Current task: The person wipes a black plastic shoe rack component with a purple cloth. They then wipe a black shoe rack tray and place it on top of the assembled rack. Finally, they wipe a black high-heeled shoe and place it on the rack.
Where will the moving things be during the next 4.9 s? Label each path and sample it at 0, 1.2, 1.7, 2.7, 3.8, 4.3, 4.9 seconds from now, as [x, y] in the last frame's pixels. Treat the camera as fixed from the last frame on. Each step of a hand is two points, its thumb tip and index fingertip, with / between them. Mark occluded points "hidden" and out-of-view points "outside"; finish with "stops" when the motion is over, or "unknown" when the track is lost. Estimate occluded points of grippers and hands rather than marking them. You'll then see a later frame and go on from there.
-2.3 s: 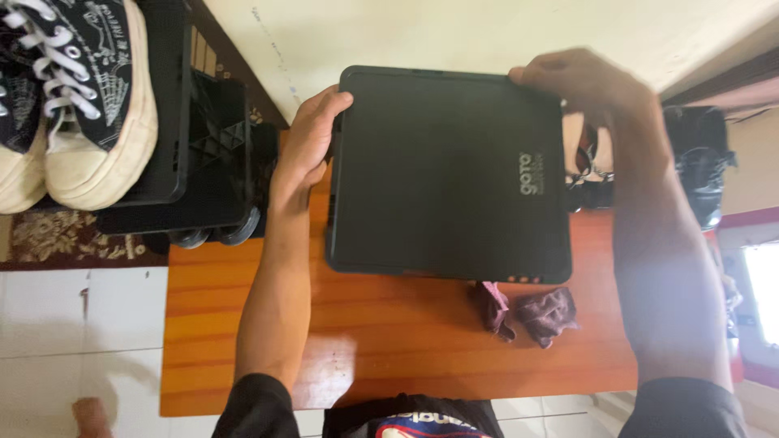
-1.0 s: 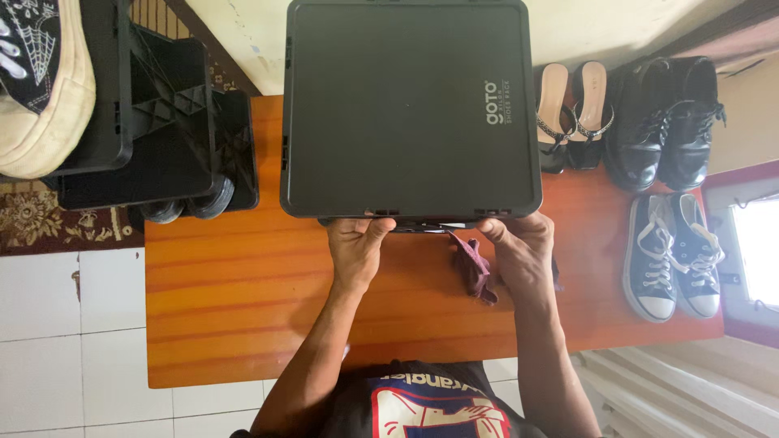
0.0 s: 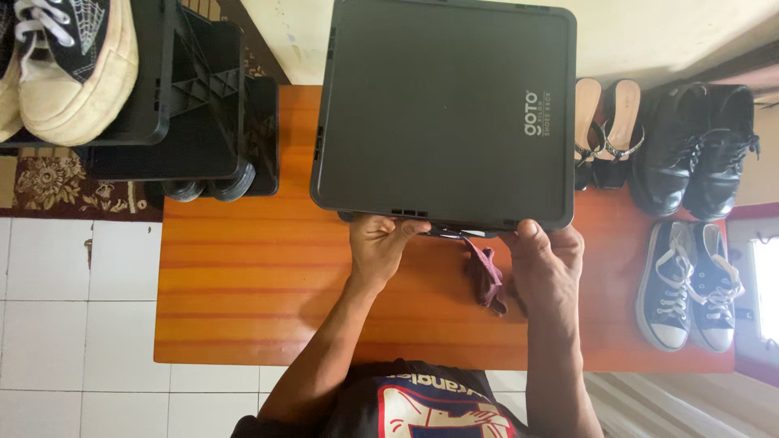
black Goto shoe rack: [446, 116] [454, 74] [455, 60] [394, 64] [358, 46] [313, 51] [313, 51]
left hand: [417, 227]/[397, 242] [414, 229]/[411, 206] [366, 177]/[348, 130] [324, 166]/[331, 162] [302, 152]/[308, 150] [250, 216]/[258, 204] [78, 186]/[93, 158]
right hand: [531, 227]/[518, 211] [489, 230]/[506, 211] [438, 275]/[439, 240] [480, 164]/[486, 156] [453, 148]/[460, 142] [435, 203]/[408, 208] [259, 168]/[275, 138]

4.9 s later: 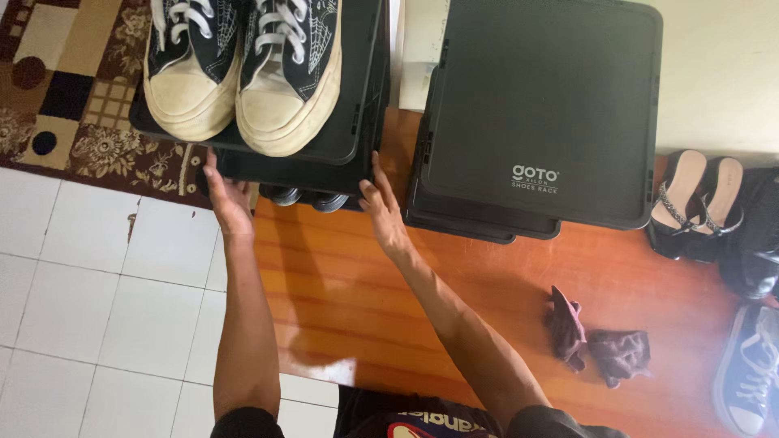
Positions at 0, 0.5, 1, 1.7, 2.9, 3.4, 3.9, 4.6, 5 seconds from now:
black tiered shoe rack holding sneakers: [280, 109] [272, 109] [272, 105] [275, 146] stops
black high-heeled sandal with beige insole: [676, 203] [676, 203] [676, 203] [676, 203] [616, 241] [606, 239] [588, 267] [579, 269] [584, 265]
purple cloth: [566, 328] [566, 328] [566, 328] [566, 328] [566, 328] [573, 313] [615, 300] [586, 241] [559, 259]
left hand: [204, 174]/[209, 148] [214, 165]/[211, 149] [220, 175]/[206, 159] [484, 289]/[485, 284] [576, 285]/[573, 241] [573, 281]/[568, 232] [536, 299]/[544, 251] [546, 296]/[545, 254] [547, 296]/[542, 253]
right hand: [368, 184]/[380, 157] [345, 192]/[372, 159] [350, 196]/[374, 162] [568, 274]/[562, 264] [587, 262]/[586, 249] [575, 358]/[583, 323] [628, 320]/[624, 310] [597, 282]/[600, 249] [563, 282]/[566, 270]

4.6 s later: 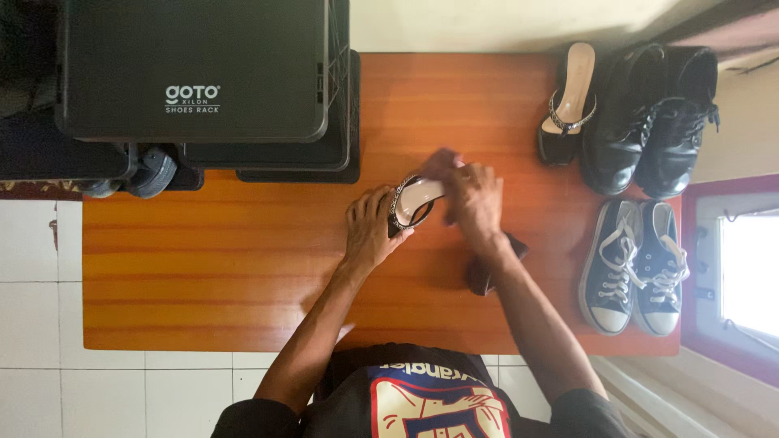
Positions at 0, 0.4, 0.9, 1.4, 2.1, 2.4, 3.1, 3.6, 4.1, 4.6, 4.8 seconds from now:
purple cloth: [442, 168] [421, 192] [423, 175] [416, 175] [423, 204] [410, 166] [399, 201] [409, 217] [444, 194] [442, 197] [448, 208]
left hand: [408, 232]/[391, 190] [408, 232]/[390, 189] [409, 232]/[391, 189] [407, 231]/[388, 187] [424, 241]/[395, 199] [434, 247]/[401, 209] [399, 239]/[381, 199] [413, 242]/[393, 204] stops
right hand: [452, 209]/[446, 174] [420, 215]/[421, 202] [425, 196]/[418, 185] [419, 200]/[411, 193] [425, 213]/[426, 207] [419, 183]/[417, 172] [411, 224]/[410, 216] [419, 227]/[419, 221] [431, 220]/[428, 203] [434, 221]/[429, 207] [439, 237]/[434, 216]

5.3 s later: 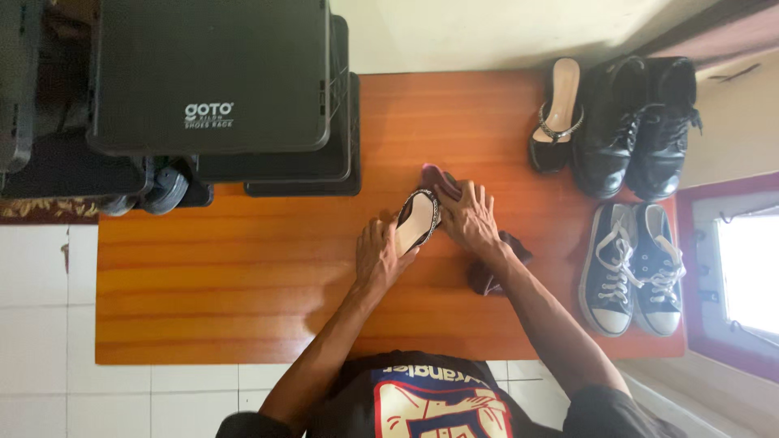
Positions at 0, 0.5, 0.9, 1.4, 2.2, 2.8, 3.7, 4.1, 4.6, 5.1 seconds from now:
black high-heeled sandal with beige insole: [419, 217] [419, 220] [420, 219] [424, 204] [420, 220] [422, 212] [420, 206] [418, 198] [438, 212] [418, 196]
purple cloth: [438, 181] [426, 179] [441, 165] [442, 206] [435, 212] [471, 196] [455, 179] [429, 212] [424, 231] [432, 257]
left hand: [414, 254]/[394, 218] [414, 252]/[394, 218] [413, 252]/[395, 216] [415, 253]/[393, 221] [415, 251]/[390, 231] [410, 247]/[405, 227] [384, 228]/[400, 228] [385, 219]/[404, 224] [396, 226]/[421, 228] [398, 218]/[419, 218]
right hand: [442, 213]/[435, 189] [436, 191]/[431, 182] [437, 178]/[435, 175] [394, 225]/[379, 218] [433, 226]/[442, 226] [469, 224]/[470, 206] [461, 173]/[444, 184] [427, 232]/[424, 229] [440, 239]/[434, 237] [426, 276]/[429, 267]

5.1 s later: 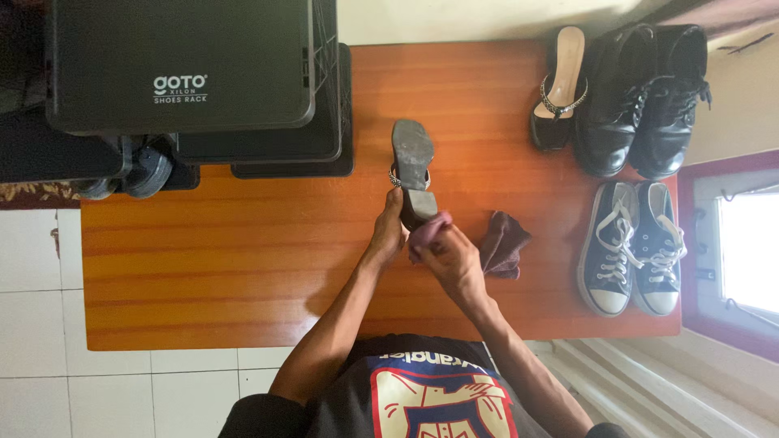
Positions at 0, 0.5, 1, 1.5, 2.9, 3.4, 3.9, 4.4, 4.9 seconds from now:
black high-heeled sandal with beige insole: [413, 170] [434, 177] [430, 191] [444, 219] [251, 201] [240, 190] [266, 173] [270, 170] [271, 165]
purple cloth: [427, 232] [467, 199] [482, 168] [476, 227] hidden hidden hidden hidden hidden
left hand: [392, 193]/[414, 193] [391, 201]/[416, 204] [389, 205]/[412, 219] [405, 250]/[413, 219] [293, 231]/[292, 219] [268, 186]/[274, 170] [272, 160]/[270, 144] [275, 160]/[264, 139] [288, 177]/[268, 154]
right hand: [422, 251]/[425, 243] [463, 222]/[469, 207] [480, 184]/[481, 175] [485, 191]/[450, 213] [290, 220]/[289, 209] [272, 178]/[271, 167] [313, 155]/[311, 150] [314, 157]/[316, 149] [319, 143]/[320, 148]

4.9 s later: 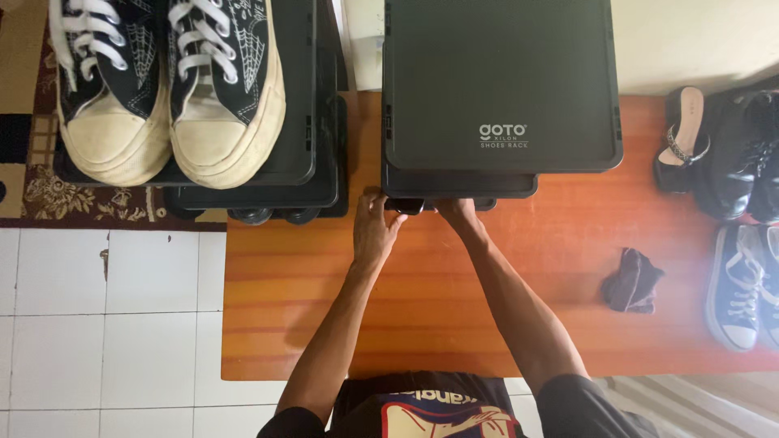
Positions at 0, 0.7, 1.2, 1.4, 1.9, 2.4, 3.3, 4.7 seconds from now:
black tiered shoe rack holding sneakers: [222, 119] [222, 119] [222, 119] [222, 119] [217, 127] [217, 123] [269, 130] [269, 130]
black high-heeled sandal with beige insole: [682, 140] [682, 140] [682, 140] [682, 140] [682, 140] [682, 140] [682, 140] [503, 252]
purple cloth: hidden hidden hidden hidden hidden [433, 237] hidden [503, 314]
left hand: [407, 216]/[388, 191] [403, 213]/[383, 190] [362, 222]/[330, 210] [340, 227]/[277, 233] [335, 213]/[268, 220] [336, 209]/[267, 220] [489, 274]/[475, 247] [517, 265]/[491, 237]
right hand: [433, 183]/[432, 188] [418, 185]/[427, 183] [436, 196]/[435, 203] [436, 206]/[437, 205] [424, 208]/[428, 211] [428, 213]/[431, 217] [636, 195]/[664, 174] [491, 302]/[483, 296]

